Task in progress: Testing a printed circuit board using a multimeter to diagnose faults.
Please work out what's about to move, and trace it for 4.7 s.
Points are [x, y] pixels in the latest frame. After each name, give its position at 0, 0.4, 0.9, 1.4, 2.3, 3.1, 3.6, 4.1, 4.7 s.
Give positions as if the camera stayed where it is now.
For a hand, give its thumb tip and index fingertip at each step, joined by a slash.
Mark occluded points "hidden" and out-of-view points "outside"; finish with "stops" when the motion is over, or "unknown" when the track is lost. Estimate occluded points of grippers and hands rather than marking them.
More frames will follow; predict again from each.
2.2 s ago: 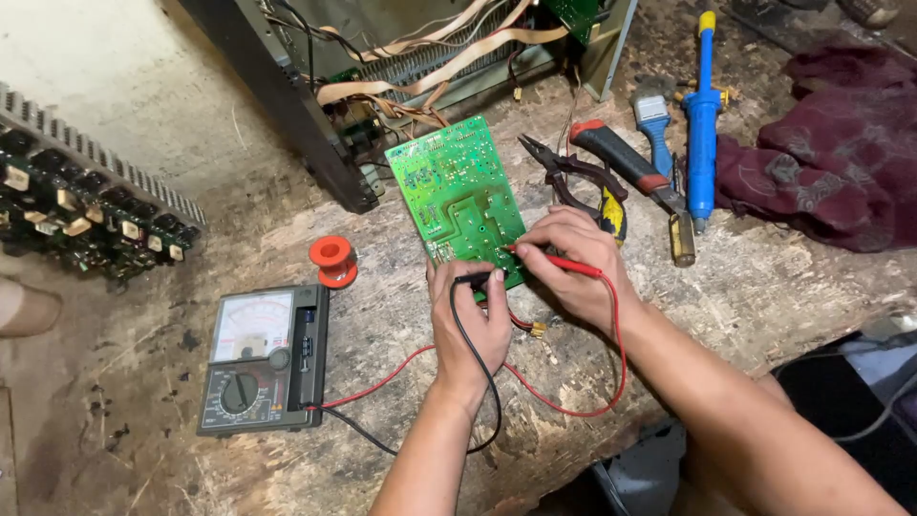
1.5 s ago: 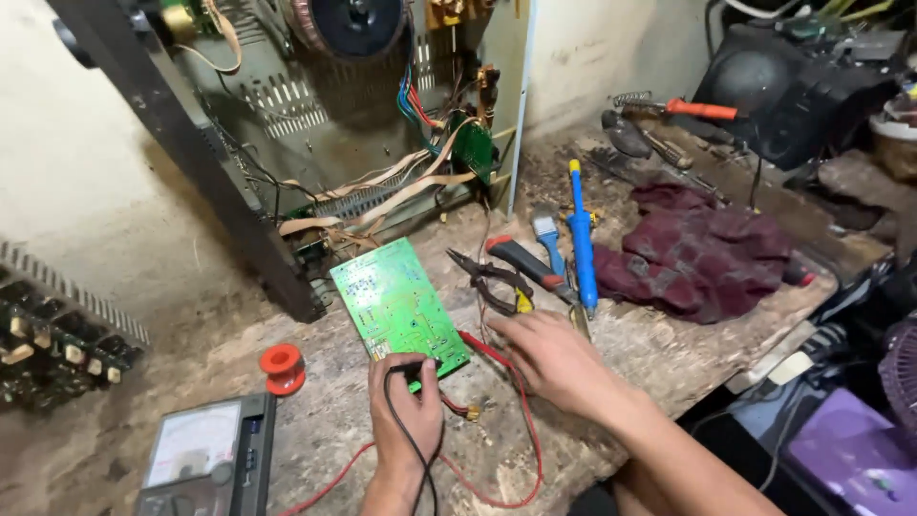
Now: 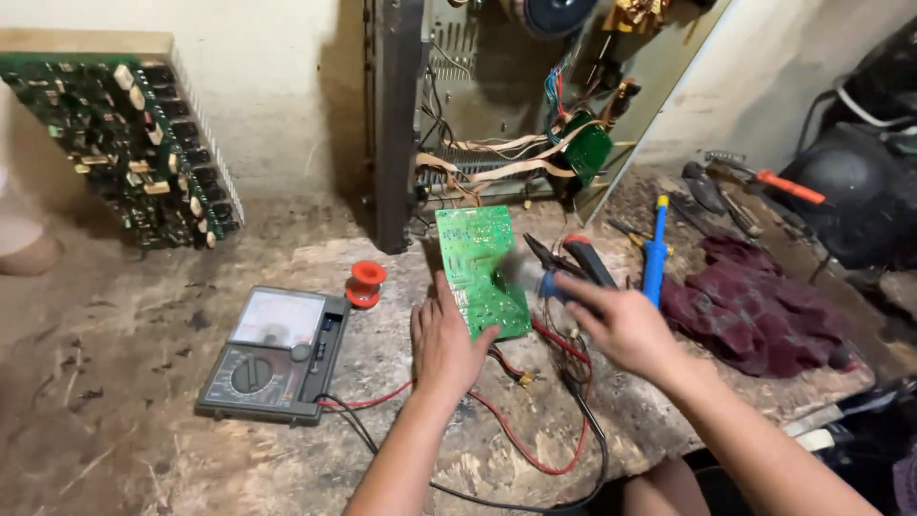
red multimeter probe: [556, 340] [556, 340] [556, 340] [556, 340] [564, 342] [425, 307] [426, 305] [423, 272] [436, 275]
black multimeter probe: [573, 387] [573, 387] [573, 387] [573, 387] hidden [497, 264] [501, 273] stops
blue-handled brush: [547, 284] [533, 325] [526, 240] [625, 274] stops
left hand: [500, 336]/[439, 276] [495, 339]/[442, 282] [499, 337]/[443, 280] [503, 333]/[441, 279] [528, 352]/[545, 319] [435, 278]/[426, 272] [434, 274]/[434, 260] [448, 253]/[434, 247] [455, 264]/[454, 260]
right hand: [571, 309]/[554, 283] [552, 352]/[554, 345] [542, 268]/[537, 248] [623, 300]/[622, 270] [575, 360]/[585, 358] [486, 257]/[481, 249] [485, 265]/[482, 262] stops

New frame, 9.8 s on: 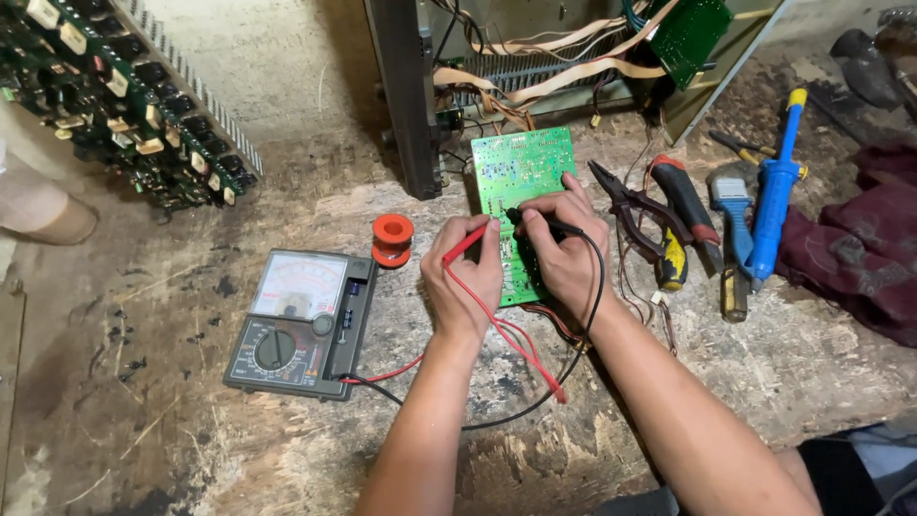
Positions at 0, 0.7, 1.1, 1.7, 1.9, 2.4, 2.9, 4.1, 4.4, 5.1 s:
left hand: [494, 225]/[491, 224] [488, 222]/[488, 218] [493, 226]/[491, 229] [480, 219]/[478, 216] [481, 220]/[476, 215] [472, 216]/[467, 211] [479, 218]/[475, 214] [484, 220]/[483, 212] [488, 219]/[487, 208] [493, 226]/[491, 220]
right hand: [529, 211]/[521, 210] [533, 214]/[523, 214] [524, 216]/[518, 211] [517, 215]/[512, 209] [519, 215]/[511, 208] [515, 218]/[509, 209] [512, 217]/[507, 206] [525, 210]/[519, 204] stops

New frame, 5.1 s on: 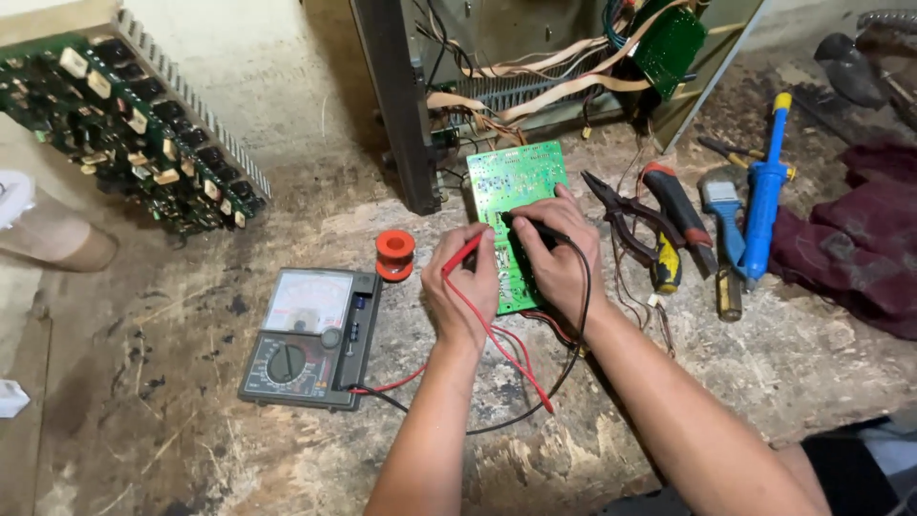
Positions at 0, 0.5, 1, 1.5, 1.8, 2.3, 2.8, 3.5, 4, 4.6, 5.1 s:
red multimeter probe: [461, 254] [470, 244] [460, 246] [455, 250] [477, 270] [473, 270] [481, 258] [453, 258] [508, 270] [575, 274] [572, 265]
black multimeter probe: [539, 229] [539, 230] [530, 212] [530, 212] [530, 212] [530, 212] [530, 212] [552, 247] [557, 282] [565, 285] [566, 279]
blue-handled brush: [724, 214] [724, 214] [724, 214] [773, 168] [537, 198] [520, 234] [692, 216] [677, 214] stops
left hand: [488, 235]/[486, 230] [491, 224]/[491, 215] [490, 234]/[489, 237] [464, 231]/[463, 225] [494, 260]/[485, 249] [487, 261]/[482, 246] [496, 255]/[489, 245] [480, 224]/[468, 232] [527, 278]/[524, 254] outside [518, 343]/[506, 320]
right hand: [515, 218]/[512, 214] [517, 219]/[514, 218] [604, 234]/[576, 205] [785, 179]/[802, 183] [561, 215]/[562, 197] [538, 244]/[545, 233] [702, 247]/[709, 210] [548, 253]/[545, 243] [551, 276]/[559, 234] [550, 278]/[543, 266] [551, 262]/[542, 262]

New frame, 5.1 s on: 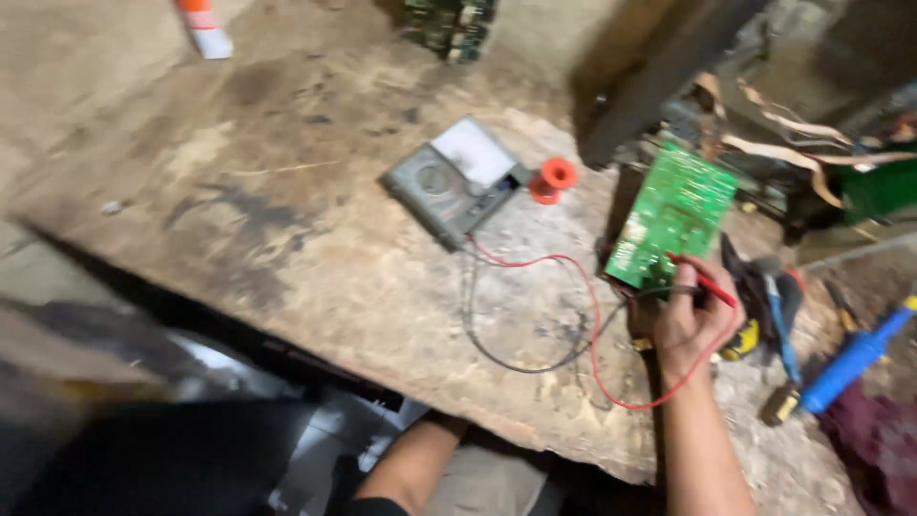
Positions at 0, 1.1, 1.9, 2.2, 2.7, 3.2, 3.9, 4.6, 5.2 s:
red multimeter probe: [705, 281] [694, 264] [698, 270] [578, 139] [613, 202] [615, 203] [606, 191] [611, 202] [612, 204]
black multimeter probe: [685, 290] hidden hidden [771, 274] [724, 243] [709, 255] [775, 244] [700, 235] [705, 240]
left hand: [556, 323]/[557, 301] [436, 422]/[435, 413] [635, 259]/[687, 237] [609, 143]/[624, 150] [649, 207]/[640, 205] [646, 209]/[639, 207] [640, 193]/[627, 190] [638, 199]/[633, 194] [639, 203]/[635, 199]
right hand: [690, 267]/[681, 262] [713, 276]/[685, 266] [680, 273]/[691, 241] [798, 231]/[772, 221] [682, 234]/[684, 226] [665, 238]/[666, 239] [750, 239]/[758, 232] [675, 234]/[670, 236] [678, 236]/[672, 240]

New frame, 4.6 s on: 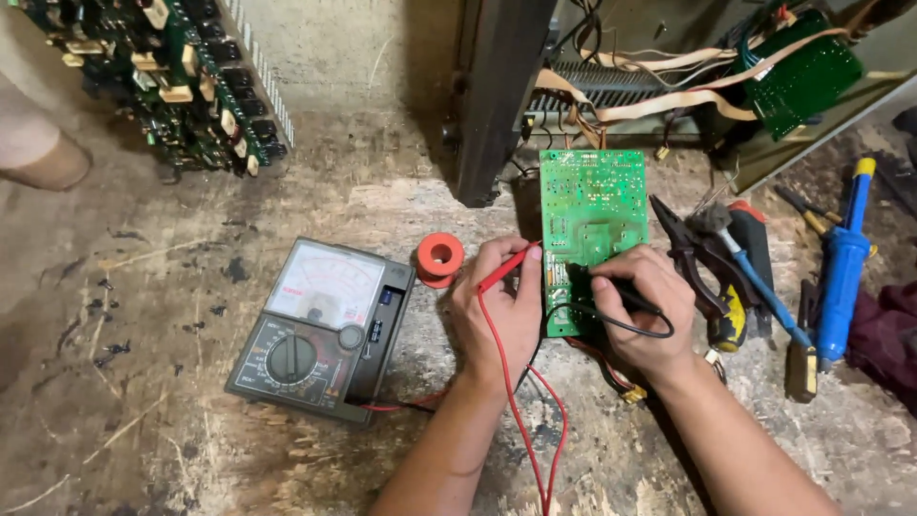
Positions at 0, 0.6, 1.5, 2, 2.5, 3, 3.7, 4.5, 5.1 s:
green printed circuit board: [595, 238] [595, 238] [595, 238] [595, 238] [595, 238] [593, 229] [625, 205] [617, 205] [615, 205]
red multimeter probe: [504, 268] [507, 269] [506, 270] [509, 271] [507, 271] [479, 264] [481, 258] stops
black multimeter probe: [622, 290] [627, 296] [628, 300] [629, 297] [637, 296] [659, 249] [675, 261] [692, 274] [684, 276]
left hand: [533, 250]/[524, 246] [537, 253]/[530, 250] [536, 255]/[530, 253] [539, 253]/[532, 252] [538, 256]/[532, 255] [508, 242]/[502, 244] [512, 234]/[504, 235] [516, 236]/[511, 237] [518, 236]/[512, 237]
right hand: [594, 272]/[591, 275] [599, 274]/[594, 278] [598, 276]/[593, 280] [598, 273]/[594, 277] [606, 272]/[600, 277] [553, 328]/[640, 238] [697, 281]/[688, 213] [691, 288]/[692, 208] [680, 292]/[695, 209]

